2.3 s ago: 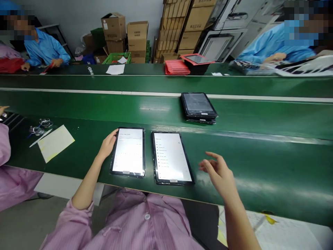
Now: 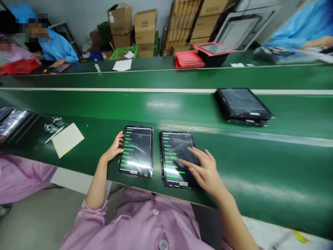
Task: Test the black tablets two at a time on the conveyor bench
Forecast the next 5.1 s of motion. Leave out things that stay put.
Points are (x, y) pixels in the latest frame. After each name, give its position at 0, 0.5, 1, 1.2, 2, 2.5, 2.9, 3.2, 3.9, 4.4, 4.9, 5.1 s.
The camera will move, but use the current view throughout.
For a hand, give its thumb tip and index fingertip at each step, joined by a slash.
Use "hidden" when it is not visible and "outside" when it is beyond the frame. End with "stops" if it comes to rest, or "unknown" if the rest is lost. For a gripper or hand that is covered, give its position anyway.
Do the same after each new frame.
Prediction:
left hand: (123, 149)/(123, 133) (126, 146)/(125, 130) (124, 141)/(123, 131) (126, 142)/(122, 130) (154, 140)/(157, 125) (150, 138)/(150, 132) (143, 134)/(142, 138) (143, 129)/(143, 130) (154, 123)/(153, 129) (154, 122)/(153, 128) (156, 130)/(161, 133) (152, 130)/(155, 127)

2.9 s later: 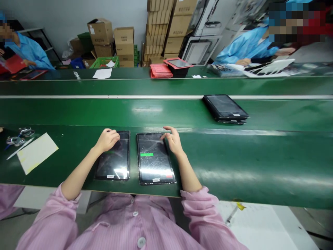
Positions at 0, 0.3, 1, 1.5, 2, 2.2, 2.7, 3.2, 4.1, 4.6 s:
left hand: (119, 138)/(120, 142) (120, 133)/(121, 134) (131, 127)/(131, 133) (130, 126)/(130, 131) (132, 134)/(138, 136) (129, 133)/(133, 131) (121, 134)/(127, 123) (118, 151)/(130, 127) (121, 132)/(127, 122) (123, 135)/(130, 125)
right hand: (167, 133)/(161, 140) (167, 132)/(161, 137) (170, 131)/(161, 130) (167, 129)/(163, 135) (178, 125)/(164, 129) (176, 125)/(164, 131) (165, 131)/(159, 133) (158, 143)/(158, 128) (158, 152)/(160, 129) (161, 150)/(161, 129)

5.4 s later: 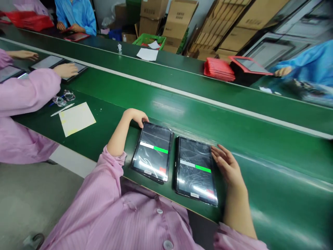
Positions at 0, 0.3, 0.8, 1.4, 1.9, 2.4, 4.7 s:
left hand: (143, 128)/(150, 123) (141, 126)/(149, 124) (146, 124)/(149, 123) (164, 144)/(172, 144) (165, 144)/(174, 142) (163, 122)/(166, 121) (136, 155)/(139, 145)
right hand: (217, 156)/(217, 145) (213, 154)/(212, 149) (212, 160)/(211, 158) (212, 161)/(212, 162) (211, 160)/(210, 156) (220, 158)/(217, 155) (203, 197)/(193, 186)

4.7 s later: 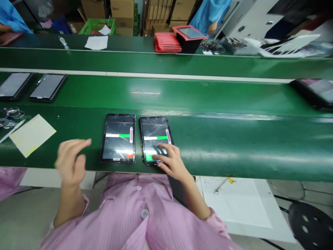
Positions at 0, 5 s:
left hand: (90, 149)/(94, 139) (128, 106)/(125, 101)
right hand: (159, 160)/(155, 155) (140, 107)/(141, 108)

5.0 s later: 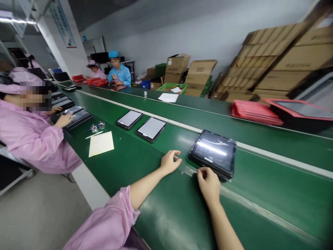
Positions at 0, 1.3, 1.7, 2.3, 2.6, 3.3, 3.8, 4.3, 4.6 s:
black tablet: (130, 119) (130, 119) (136, 120) (142, 119) (145, 120) (155, 146) (160, 179) (165, 178) (166, 179)
black tablet: (151, 128) (151, 128) (151, 128) (168, 130) (182, 140) (199, 179) (218, 224) stops
left hand: (183, 159)/(181, 152) (141, 126)/(143, 126) (141, 128)/(145, 128) (145, 128)/(148, 130) (145, 127)/(148, 128) (158, 166)/(156, 161) (155, 220)/(156, 227) (153, 206)/(150, 200) (150, 206)/(152, 206)
right hand: (198, 169)/(199, 170) (202, 168)/(201, 169) (178, 155)/(176, 153) (172, 139)/(174, 143) (190, 151)/(192, 157) unknown

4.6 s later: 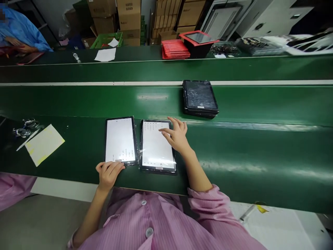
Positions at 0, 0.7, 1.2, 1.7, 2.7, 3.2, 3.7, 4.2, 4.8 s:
left hand: (121, 165)/(123, 164) (121, 163)/(111, 148) (120, 163)/(109, 146) (104, 155)/(106, 141) (103, 151)/(107, 138) (108, 116)/(114, 115) (131, 119)/(131, 123) (130, 130)/(130, 129) (131, 130)/(131, 128)
right hand: (163, 131)/(160, 130) (153, 146)/(149, 148) (155, 145)/(150, 148) (163, 139)/(157, 141) (158, 142)/(154, 135) (173, 128)/(171, 119) (165, 124)/(159, 122) (161, 132)/(157, 131) (172, 126)/(164, 130)

